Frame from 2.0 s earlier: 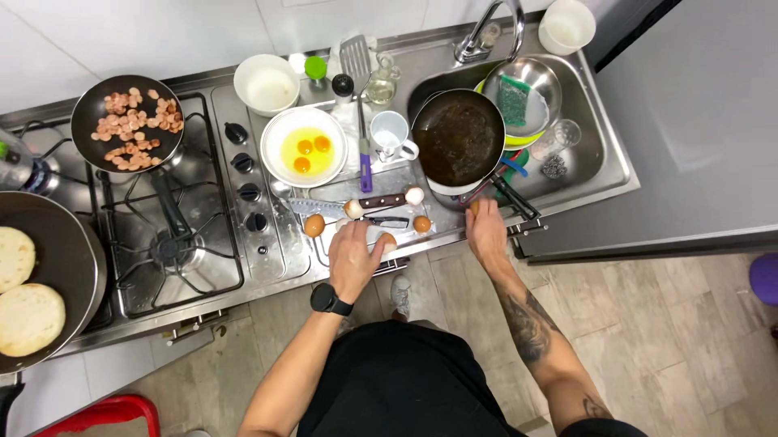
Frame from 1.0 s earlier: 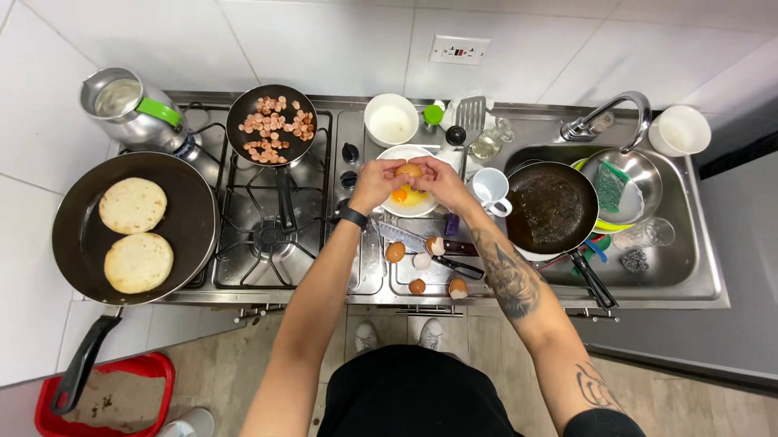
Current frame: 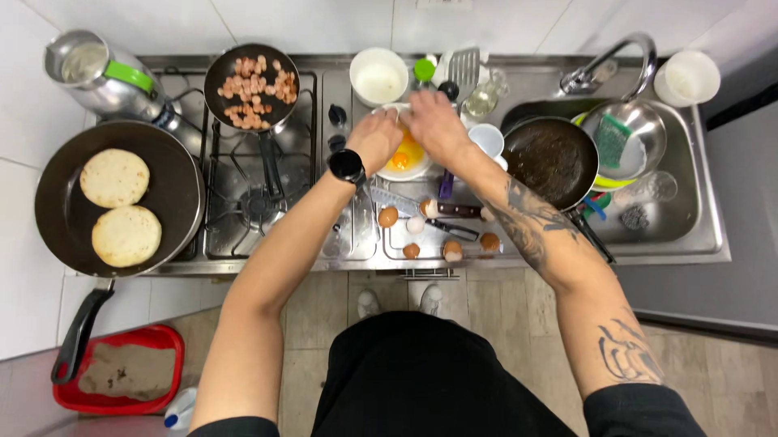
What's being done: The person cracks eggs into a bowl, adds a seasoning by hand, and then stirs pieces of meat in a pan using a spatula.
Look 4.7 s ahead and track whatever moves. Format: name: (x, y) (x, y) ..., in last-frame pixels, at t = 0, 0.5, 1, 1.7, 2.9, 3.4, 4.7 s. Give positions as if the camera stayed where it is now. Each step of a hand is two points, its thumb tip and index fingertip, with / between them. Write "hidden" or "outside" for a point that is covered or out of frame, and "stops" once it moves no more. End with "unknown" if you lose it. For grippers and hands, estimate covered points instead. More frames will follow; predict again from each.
brown egg: (405, 119) (420, 156) (432, 238) hidden hidden hidden hidden
brown egg: (388, 216) (388, 216) (389, 216) hidden (415, 147) (410, 131) (405, 119)
left hand: (394, 134)/(393, 133) (387, 180)/(387, 177) (399, 233)/(388, 214) (503, 243)/(495, 215) (424, 160)/(415, 138) (411, 136)/(404, 123) (393, 135)/(394, 137)
right hand: (412, 129)/(409, 127) (416, 170)/(421, 150) (429, 247)/(437, 224) (534, 229)/(538, 225) (425, 146)/(424, 135) (408, 144)/(409, 117) (415, 128)/(413, 130)

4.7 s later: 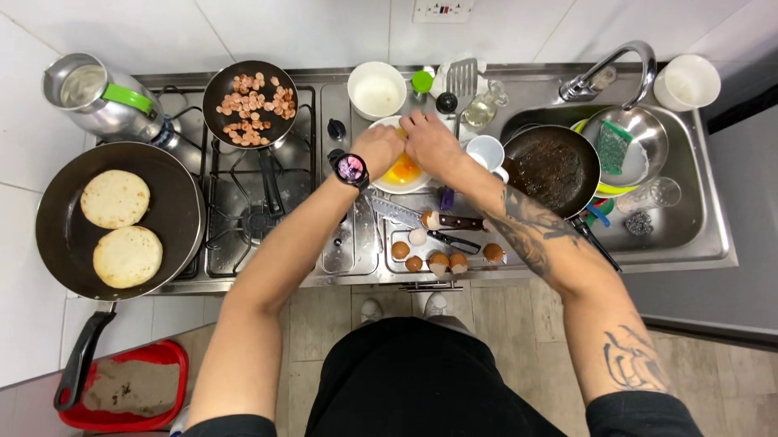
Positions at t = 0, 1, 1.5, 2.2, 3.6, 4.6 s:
brown egg: (402, 132) (438, 167) (487, 222) hidden hidden hidden
cracked brown and white eggshell: (430, 220) (430, 220) (425, 223) (418, 229) hidden hidden
pale eggshell half: (492, 223) (492, 223) (488, 223) (489, 251) hidden hidden
bunch of brown eggshells: (447, 262) (447, 262) (447, 262) (447, 262) (480, 316) (412, 367)
left hand: (391, 149)/(392, 150) (394, 185)/(392, 169) (430, 229)/(435, 202) (419, 221)/(419, 210) (474, 326)/(479, 294) (387, 349)/(384, 345)
right hand: (413, 142)/(412, 144) (427, 175)/(439, 158) (475, 227)/(489, 215) (480, 256)/(491, 238) (476, 311)/(490, 291) (415, 356)/(415, 359)

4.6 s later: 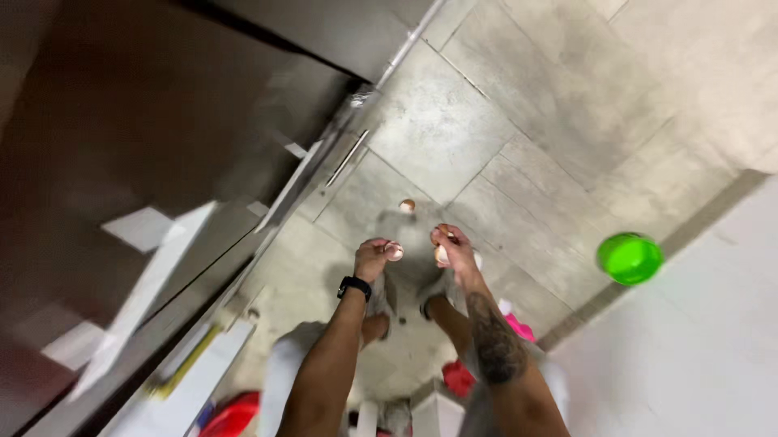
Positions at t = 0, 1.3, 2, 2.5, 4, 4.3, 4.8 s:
bunch of brown eggshells: (442, 249) outside hidden hidden hidden hidden hidden
left hand: (399, 247)/(392, 243) outside unknown
right hand: (434, 231)/(440, 228) outside unknown

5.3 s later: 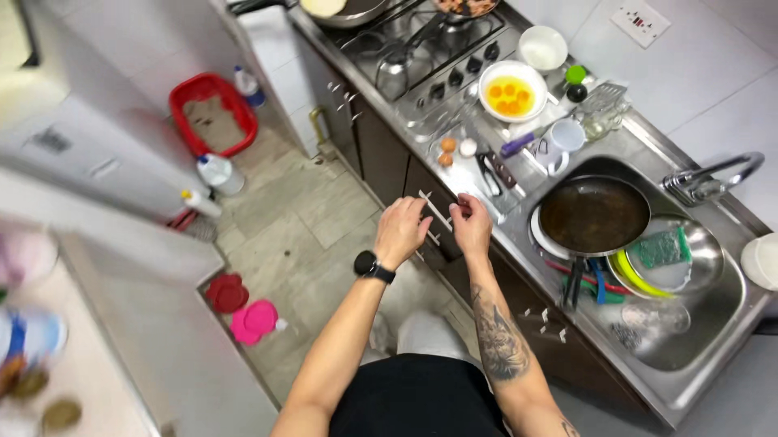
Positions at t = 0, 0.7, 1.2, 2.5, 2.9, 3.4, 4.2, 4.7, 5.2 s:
small brown eggshell half: (445, 159) (450, 148) (445, 145) outside outside outside hidden hidden hidden
white eggshell half: (468, 147) (468, 147) (467, 144) outside outside outside hidden hidden hidden
brown eggshell half: (447, 144) (451, 142) (445, 139) outside outside outside hidden hidden hidden
left hand: (430, 224)/(426, 207) (448, 155)/(455, 140) (442, 151)/(453, 133) outside outside outside outside outside (426, 391)/(403, 358)
right hand: (453, 209)/(460, 197) (460, 159)/(473, 152) (458, 152)/(475, 141) outside outside outside outside outside (473, 316)/(471, 306)

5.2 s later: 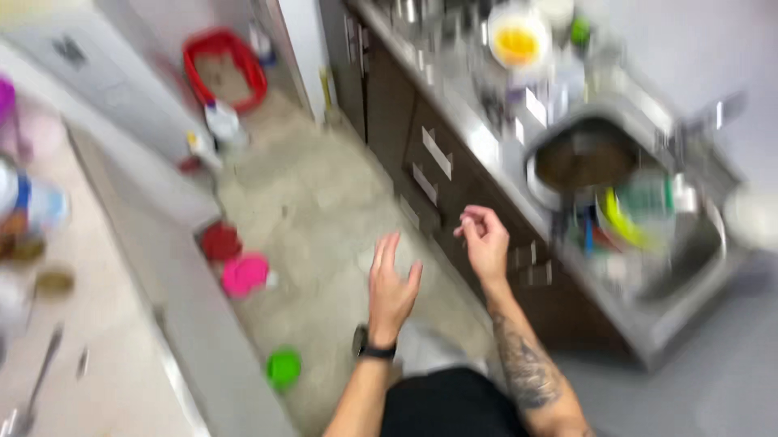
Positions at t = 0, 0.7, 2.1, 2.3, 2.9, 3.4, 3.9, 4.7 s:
metal spoon: hidden (468, 64) outside outside outside outside outside outside
left hand: (417, 264)/(398, 233) (384, 36)/(385, 25) outside/(433, 6) outside/(434, 4) (436, 0)/(436, 6) (434, 2)/(435, 8) outside (431, 8)/(432, 12)
right hand: (466, 218)/(465, 210) (459, 69)/(462, 82) outside outside outside outside outside outside

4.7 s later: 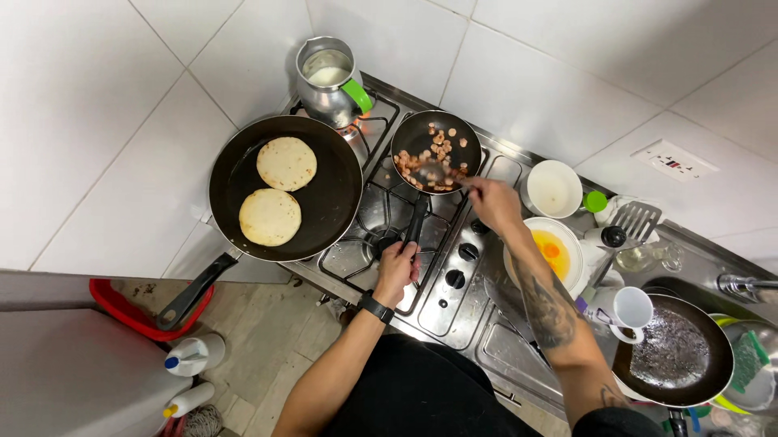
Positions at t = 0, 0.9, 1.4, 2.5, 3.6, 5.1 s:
metal spoon: (441, 174) (437, 163) (415, 174) (380, 219) (390, 226) hidden
left hand: (414, 245)/(419, 249) (429, 236)/(433, 245) (441, 253)/(436, 259) (410, 297)/(401, 288) (396, 297)/(385, 286) (337, 314)/(332, 312)
right hand: (470, 195)/(461, 186) (457, 194)/(450, 179) (419, 192)/(414, 181) (384, 241)/(393, 233) (413, 239)/(407, 236) (404, 236)/(409, 235)

